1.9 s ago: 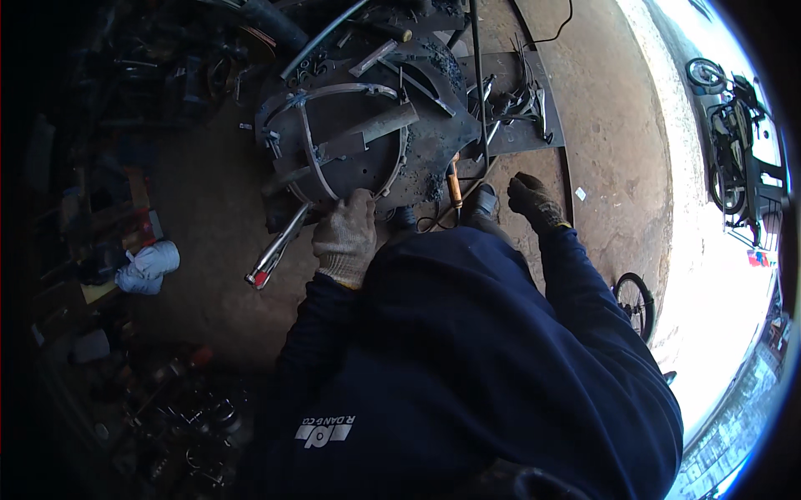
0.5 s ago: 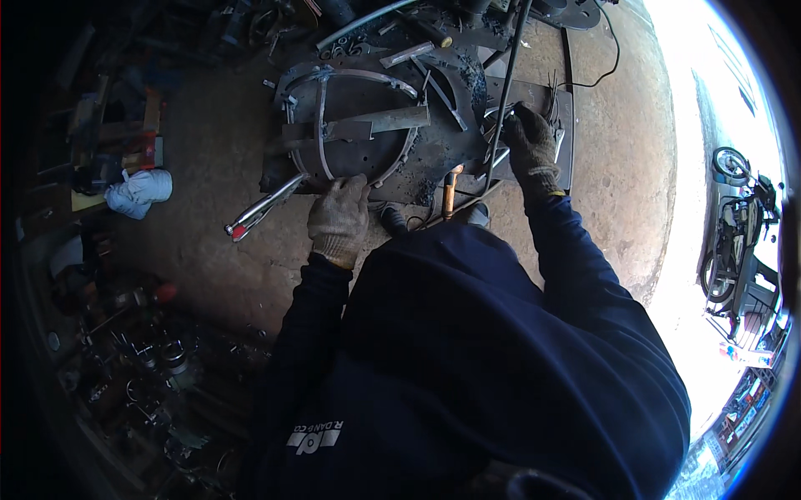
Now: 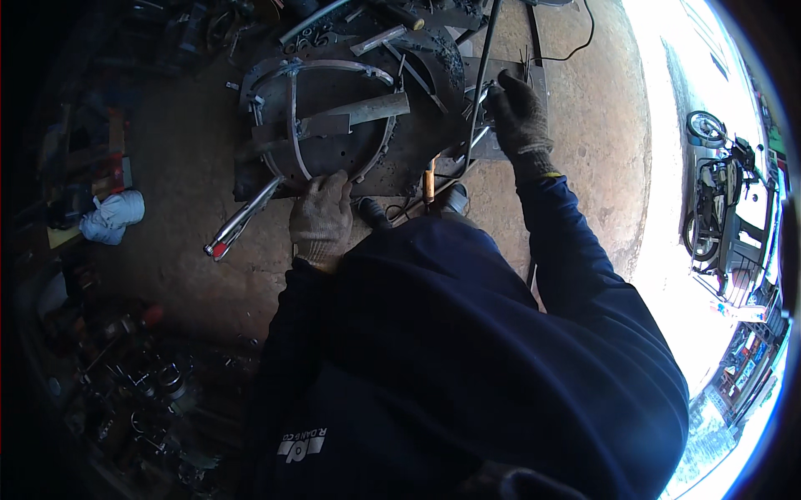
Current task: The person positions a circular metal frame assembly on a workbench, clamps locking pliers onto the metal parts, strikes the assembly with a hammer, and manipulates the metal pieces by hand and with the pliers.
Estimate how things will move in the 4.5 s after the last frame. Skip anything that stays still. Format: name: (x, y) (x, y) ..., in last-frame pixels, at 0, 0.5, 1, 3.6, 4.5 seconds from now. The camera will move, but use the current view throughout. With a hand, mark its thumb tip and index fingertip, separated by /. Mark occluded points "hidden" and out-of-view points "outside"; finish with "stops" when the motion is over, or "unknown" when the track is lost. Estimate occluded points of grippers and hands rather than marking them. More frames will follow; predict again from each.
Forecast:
left hand: (346, 184)/(340, 171) (344, 186)/(341, 174) (338, 187)/(336, 173) (344, 188)/(341, 174) (323, 198)/(320, 187)
right hand: (488, 91)/(495, 78) (421, 105)/(438, 100) (418, 102)/(437, 106) (540, 118)/(545, 113) (476, 137)/(478, 142)

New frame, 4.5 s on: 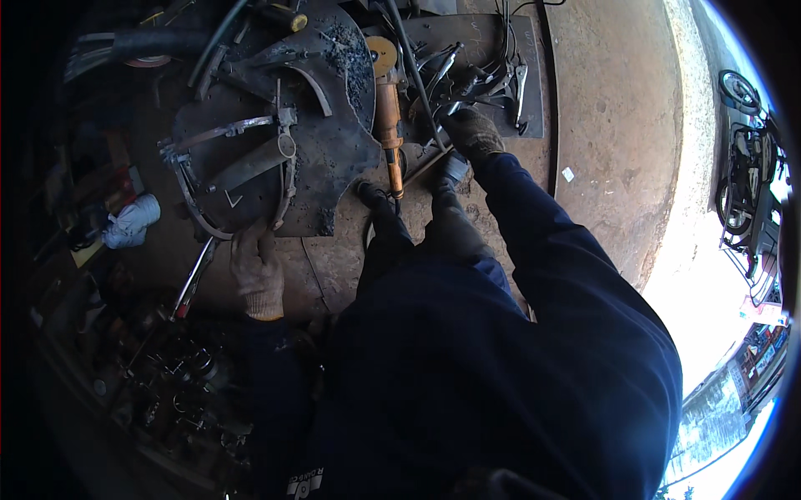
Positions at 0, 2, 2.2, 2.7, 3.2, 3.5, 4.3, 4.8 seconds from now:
ball-peen hammer with metal handle: (456, 106) (591, 67) (518, 136) (291, 250) (298, 230) (282, 252) (295, 239) (289, 236)
left hand: (264, 233)/(260, 222) (275, 223)/(268, 214) (281, 225)/(261, 218) (283, 215)/(251, 209) stops
right hand: (445, 113)/(452, 116) (565, 55)/(565, 51) (507, 139)/(514, 98) (357, 249)/(360, 216) (363, 236)/(371, 218) (354, 251)/(360, 223) (360, 235)/(375, 222) (354, 232)/(370, 219)

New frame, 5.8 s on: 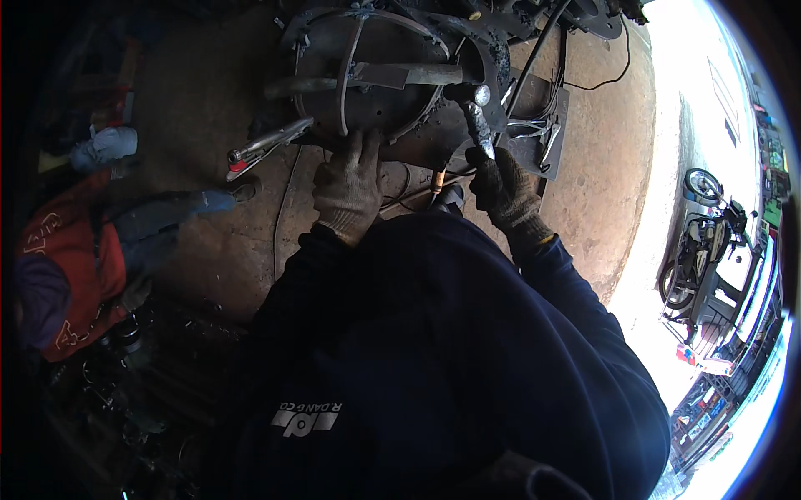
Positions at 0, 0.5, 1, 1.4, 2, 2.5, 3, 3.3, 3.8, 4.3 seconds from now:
ball-peen hammer with metal handle: (478, 124) (469, 111) (465, 104) (469, 96) (489, 131) (487, 140) (458, 110) (446, 127) (535, 131) (545, 168)
left hand: (378, 164)/(375, 130) (363, 174)/(367, 134) (365, 177)/(366, 133) (367, 174)/(367, 135) (370, 167)/(370, 135) (404, 129)/(398, 121) (402, 129)/(394, 124) (398, 132)/(387, 131) (400, 132)/(392, 125) (412, 121)/(392, 110)
right hand: (479, 160)/(472, 159) (476, 146)/(481, 142) (470, 148)/(479, 144) (477, 136)/(486, 134) (487, 163)/(490, 162) (492, 170)/(492, 173) (472, 153)/(478, 138) (470, 153)/(473, 138) (528, 159)/(521, 161) (532, 184)/(531, 194)

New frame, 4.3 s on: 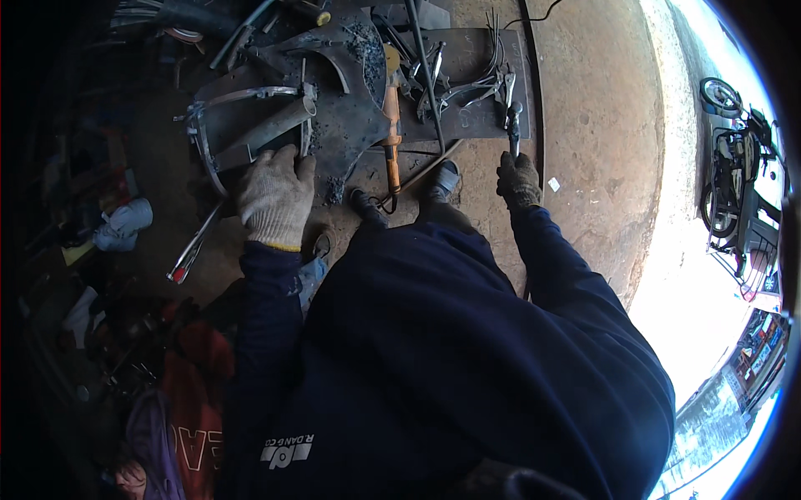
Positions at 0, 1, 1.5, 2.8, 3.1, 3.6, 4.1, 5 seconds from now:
ball-peen hammer with metal handle: (514, 130) (486, 78) hidden hidden hidden hidden hidden hidden
plain steel locking pliers: (507, 89) (507, 89) (507, 89) (408, 161) (339, 204) (311, 216) (303, 209) (272, 212)
left hand: (309, 159)/(292, 153) (287, 200)/(282, 186) (282, 202)/(278, 190) (327, 222)/(325, 199) (356, 224)/(365, 220) (317, 215)/(347, 223) (315, 208)/(348, 210) (282, 199)/(311, 221)
right hand: (503, 153)/(507, 163) (492, 100)/(498, 94) (474, 91)/(482, 90) (433, 194)/(430, 183) (355, 241)/(371, 229) (335, 254)/(347, 234) (320, 256)/(329, 243) (299, 258)/(306, 261)

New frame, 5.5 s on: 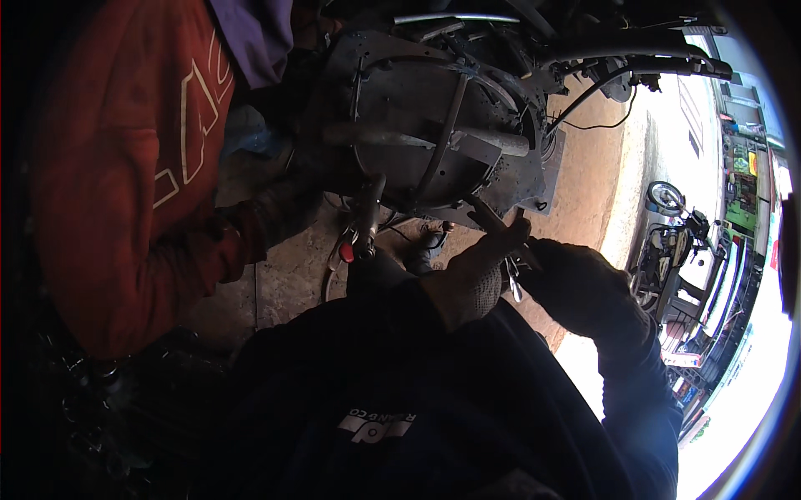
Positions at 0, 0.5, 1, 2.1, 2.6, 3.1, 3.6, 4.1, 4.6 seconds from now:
plain steel locking pliers: (501, 234) (534, 230) (512, 216) (492, 229) (490, 227) (487, 224) (483, 223) (494, 232) (496, 227)
left hand: (521, 223)/(526, 239) (535, 210)/(539, 219) (524, 207)/(517, 218) (505, 222)/(507, 237) (494, 213)/(501, 237) (494, 207)/(506, 232) (491, 215)/(502, 234) (503, 210)/(513, 233) (510, 225)/(527, 241)
right hand: (525, 272)/(527, 255) (574, 280)/(577, 265) (557, 281)/(537, 271) (513, 272)/(497, 276) (504, 268)/(489, 277) (505, 265)/(489, 278) (488, 255)/(486, 274) (509, 256)/(519, 231) (525, 252)/(530, 232)

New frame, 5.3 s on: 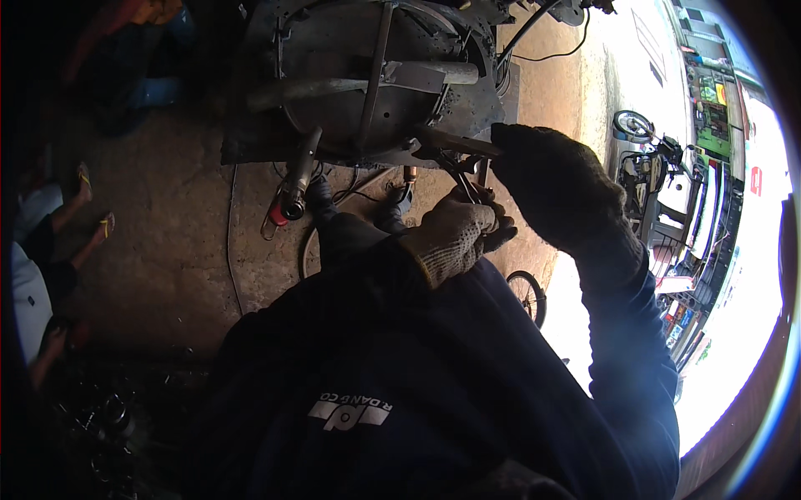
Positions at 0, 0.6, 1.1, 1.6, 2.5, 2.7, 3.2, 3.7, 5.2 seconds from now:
plain steel locking pliers: (459, 151) (494, 174) (500, 181) (457, 174) (446, 166) (447, 164) (448, 165) (448, 166) (458, 176)
left hand: (502, 217)/(506, 202) (500, 158)/(499, 160) (521, 179)/(517, 184) (469, 162)/(473, 177) (443, 145)/(460, 159) (442, 149)/(461, 168) (448, 149)/(466, 163) (446, 151)/(469, 164) (422, 181)/(422, 180)
right hand: (498, 170)/(499, 146) (540, 221)/(566, 189) (553, 229)/(541, 179) (487, 218)/(460, 205) (479, 208)/(452, 194) (479, 219)/(450, 208) (459, 194)/(455, 209) (445, 201)/(454, 211) (565, 157)/(541, 142)

